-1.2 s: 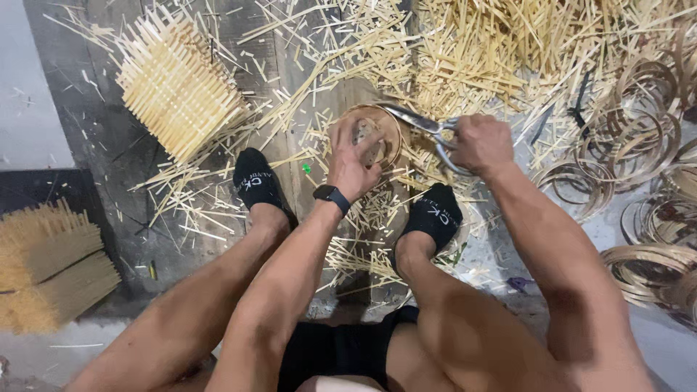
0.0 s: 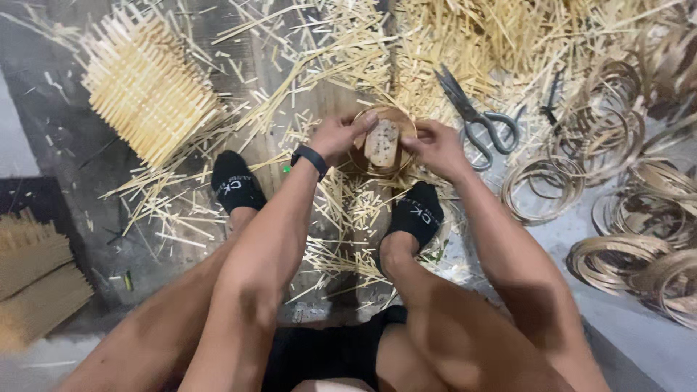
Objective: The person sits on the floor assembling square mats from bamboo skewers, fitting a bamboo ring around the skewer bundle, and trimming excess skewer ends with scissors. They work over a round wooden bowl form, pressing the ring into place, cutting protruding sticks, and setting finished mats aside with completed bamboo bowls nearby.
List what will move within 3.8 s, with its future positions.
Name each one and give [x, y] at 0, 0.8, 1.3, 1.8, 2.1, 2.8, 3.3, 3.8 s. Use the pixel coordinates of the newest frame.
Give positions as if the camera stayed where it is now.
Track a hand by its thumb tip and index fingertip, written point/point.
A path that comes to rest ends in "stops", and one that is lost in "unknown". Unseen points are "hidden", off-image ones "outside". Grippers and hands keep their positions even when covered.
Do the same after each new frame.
round wooden form with block handle: [382, 143] [382, 143] [372, 157] [372, 156] [370, 158] [393, 167] [362, 164] [342, 147]
small woven bamboo bowl with ring rim: [381, 145] [375, 158] [361, 156] [359, 155] [364, 154] [324, 146] hidden hidden
left hand: [372, 118]/[370, 118] [364, 131]/[357, 128] [341, 172]/[344, 164] [341, 171]/[343, 164] [343, 161]/[334, 152] [314, 102]/[309, 105] [357, 121]/[329, 126] [202, 115]/[185, 72]
right hand: [407, 140]/[413, 127] [401, 137]/[404, 141] [402, 162]/[404, 160] [384, 158]/[389, 166] [396, 155]/[392, 161] [424, 153]/[409, 155] [400, 153]/[389, 127] [383, 146]/[379, 148]

